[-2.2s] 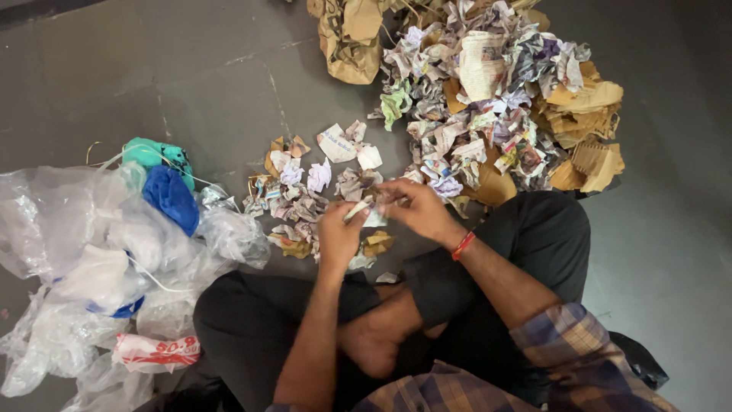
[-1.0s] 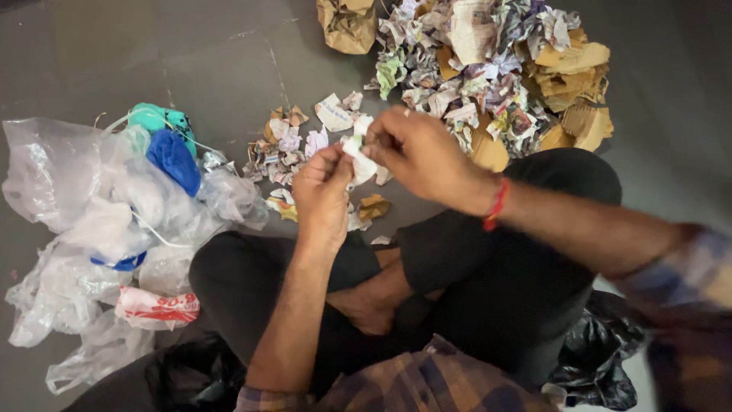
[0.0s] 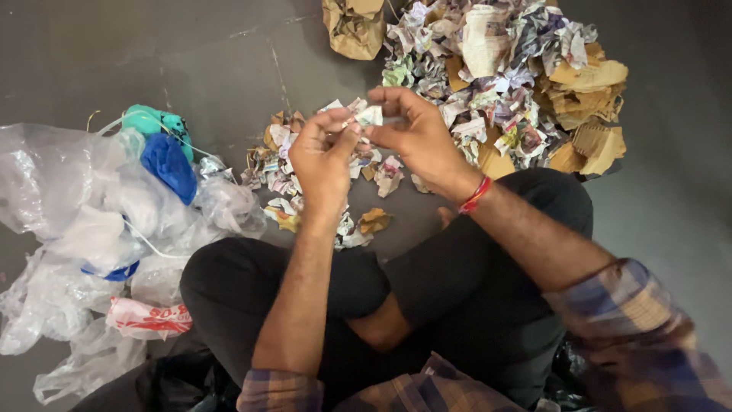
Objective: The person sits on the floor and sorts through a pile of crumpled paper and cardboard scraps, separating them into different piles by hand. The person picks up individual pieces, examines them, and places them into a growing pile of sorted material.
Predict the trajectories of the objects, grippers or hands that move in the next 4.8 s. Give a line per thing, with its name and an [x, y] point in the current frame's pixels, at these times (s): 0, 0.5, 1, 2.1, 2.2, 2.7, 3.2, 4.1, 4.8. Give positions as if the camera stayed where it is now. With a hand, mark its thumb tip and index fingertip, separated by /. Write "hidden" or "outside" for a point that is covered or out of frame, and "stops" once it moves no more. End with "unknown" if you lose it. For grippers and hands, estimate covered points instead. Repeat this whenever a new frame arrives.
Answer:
white paper scrap with green print: [367, 117] [432, 56] hidden hidden hidden hidden hidden hidden hidden
crumpled brown paper scrap: [374, 221] [374, 221] [387, 187] [361, 107] [363, 106] [408, 75] [440, 24] stops
crumpled grey newspaper scrap: [349, 160] [349, 160] [349, 160] hidden hidden hidden [354, 166] [353, 130] [440, 29]
left hand: [355, 126]/[348, 113] [379, 203]/[367, 194] [380, 191]/[375, 191] [354, 123]/[355, 109] [360, 124]/[360, 112] [377, 161]/[359, 144] [362, 174]/[361, 166] [348, 132]/[347, 125] [355, 165]/[346, 151]
right hand: [374, 128]/[368, 108] [428, 59]/[434, 55] [420, 57]/[418, 54] [374, 126]/[367, 111] [369, 128]/[367, 116] [415, 83]/[423, 73] [436, 59]/[441, 54] [370, 131]/[360, 118] [441, 40]/[445, 30]

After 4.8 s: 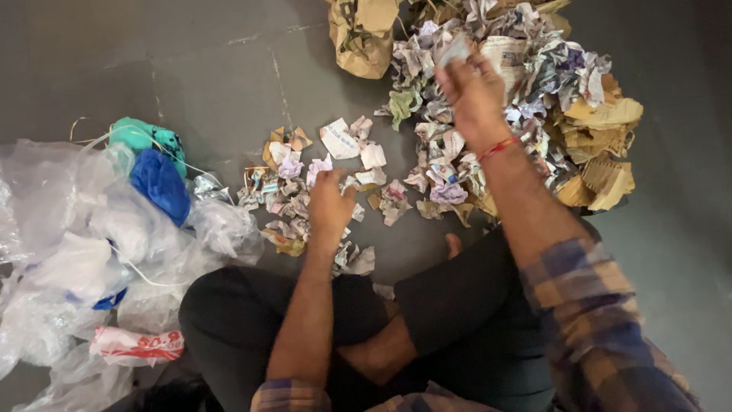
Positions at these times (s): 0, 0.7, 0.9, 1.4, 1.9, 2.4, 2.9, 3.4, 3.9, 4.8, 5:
crumpled white newspaper scrap: hidden [369, 154] [363, 160] [360, 162] [367, 163] [457, 32] hidden hidden hidden hidden hidden
small white newspaper scrap: [371, 177] [371, 177] [371, 177] [371, 177] [371, 177] [371, 177] [364, 183] [364, 166] [362, 157] [403, 140] [403, 140]
left hand: [356, 186]/[346, 170] [359, 170]/[357, 166] [360, 162]/[360, 155] [360, 170]/[363, 152] [353, 165]/[355, 154] [352, 174]/[349, 164] [357, 190]/[357, 178] [370, 177]/[372, 170] [353, 164]/[356, 155] [363, 205]/[359, 205] [359, 202]/[358, 202]
right hand: [455, 63]/[459, 51] [389, 159]/[382, 127] [367, 171]/[359, 159] [366, 172]/[356, 145] [359, 175]/[353, 146] [456, 58]/[450, 55] [450, 77]/[446, 74] [370, 171]/[366, 160] [375, 159]/[362, 148] [385, 194]/[383, 187] [398, 192]/[402, 192]

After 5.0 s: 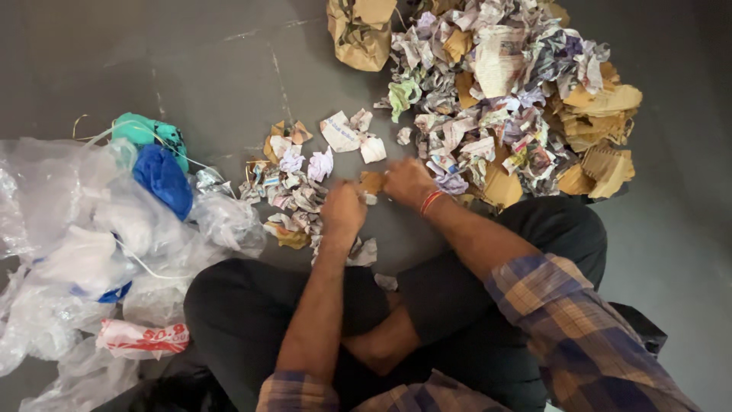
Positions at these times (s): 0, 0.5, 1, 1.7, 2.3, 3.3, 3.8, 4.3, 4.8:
small pinkish paper scrap: [369, 199] [374, 202] [367, 164] hidden hidden hidden hidden hidden hidden
square white paper scrap: [373, 150] [373, 150] [373, 150] [373, 150] [379, 140] hidden hidden [459, 128] [459, 128]
white paper with blue lettering: [339, 132] [339, 132] [339, 132] [339, 132] [339, 132] [327, 126] [309, 146] [364, 148] [359, 171]
left hand: [361, 197]/[359, 198] [362, 202]/[360, 192] [364, 167]/[363, 166] [372, 161]/[355, 149] [377, 154]/[374, 145] [350, 149]/[333, 128] [344, 142]/[339, 131] [358, 154]/[360, 141] [348, 176]/[345, 167]
right hand: [400, 187]/[403, 187] [402, 177]/[391, 165] [371, 160]/[366, 147] [433, 119]/[426, 111] [402, 141]/[397, 122] [461, 119]/[450, 104] [427, 125]/[430, 103] [376, 146]/[370, 139] [367, 171]/[362, 160]

